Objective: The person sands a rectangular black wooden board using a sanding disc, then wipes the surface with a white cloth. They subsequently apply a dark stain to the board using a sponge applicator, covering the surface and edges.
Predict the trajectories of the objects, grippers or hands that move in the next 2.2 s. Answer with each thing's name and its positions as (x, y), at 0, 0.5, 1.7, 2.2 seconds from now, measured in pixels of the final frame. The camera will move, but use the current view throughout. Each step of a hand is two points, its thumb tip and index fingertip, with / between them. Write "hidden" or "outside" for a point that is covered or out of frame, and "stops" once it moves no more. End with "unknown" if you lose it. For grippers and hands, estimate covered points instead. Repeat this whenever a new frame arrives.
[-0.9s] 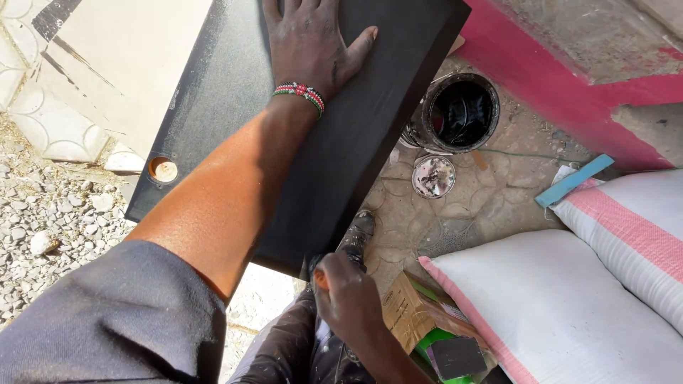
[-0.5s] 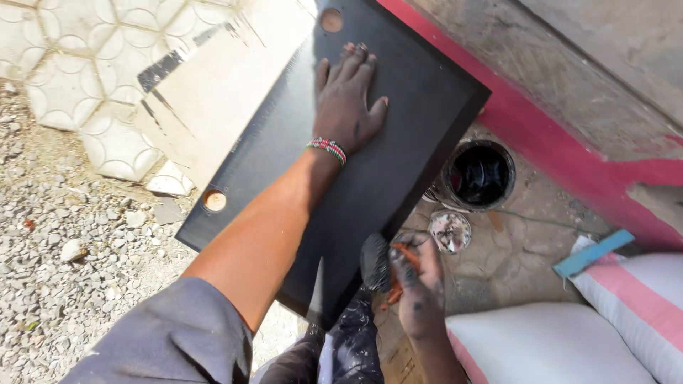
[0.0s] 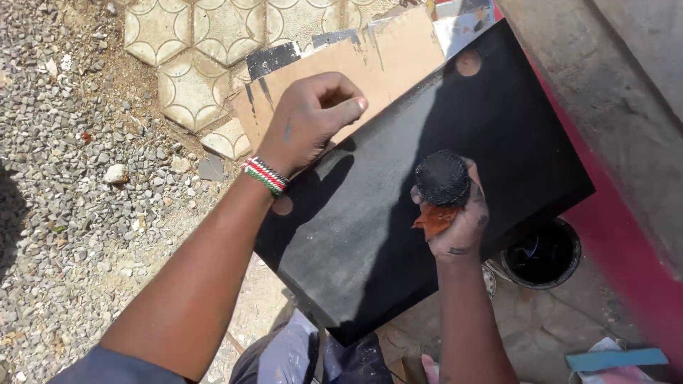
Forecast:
black rectangular wooden board: (423, 187) (417, 200) (359, 146) (359, 146)
dark sponge applicator with orange handle: (441, 190) (431, 193) (433, 203) (554, 279)
left hand: (363, 110)/(365, 107) (281, 222)/(275, 226) (224, 71)/(257, 73) (445, 345)/(437, 357)
right hand: (459, 173)/(452, 167) (456, 176)/(451, 168) (458, 197)/(463, 176) (559, 275)/(562, 264)

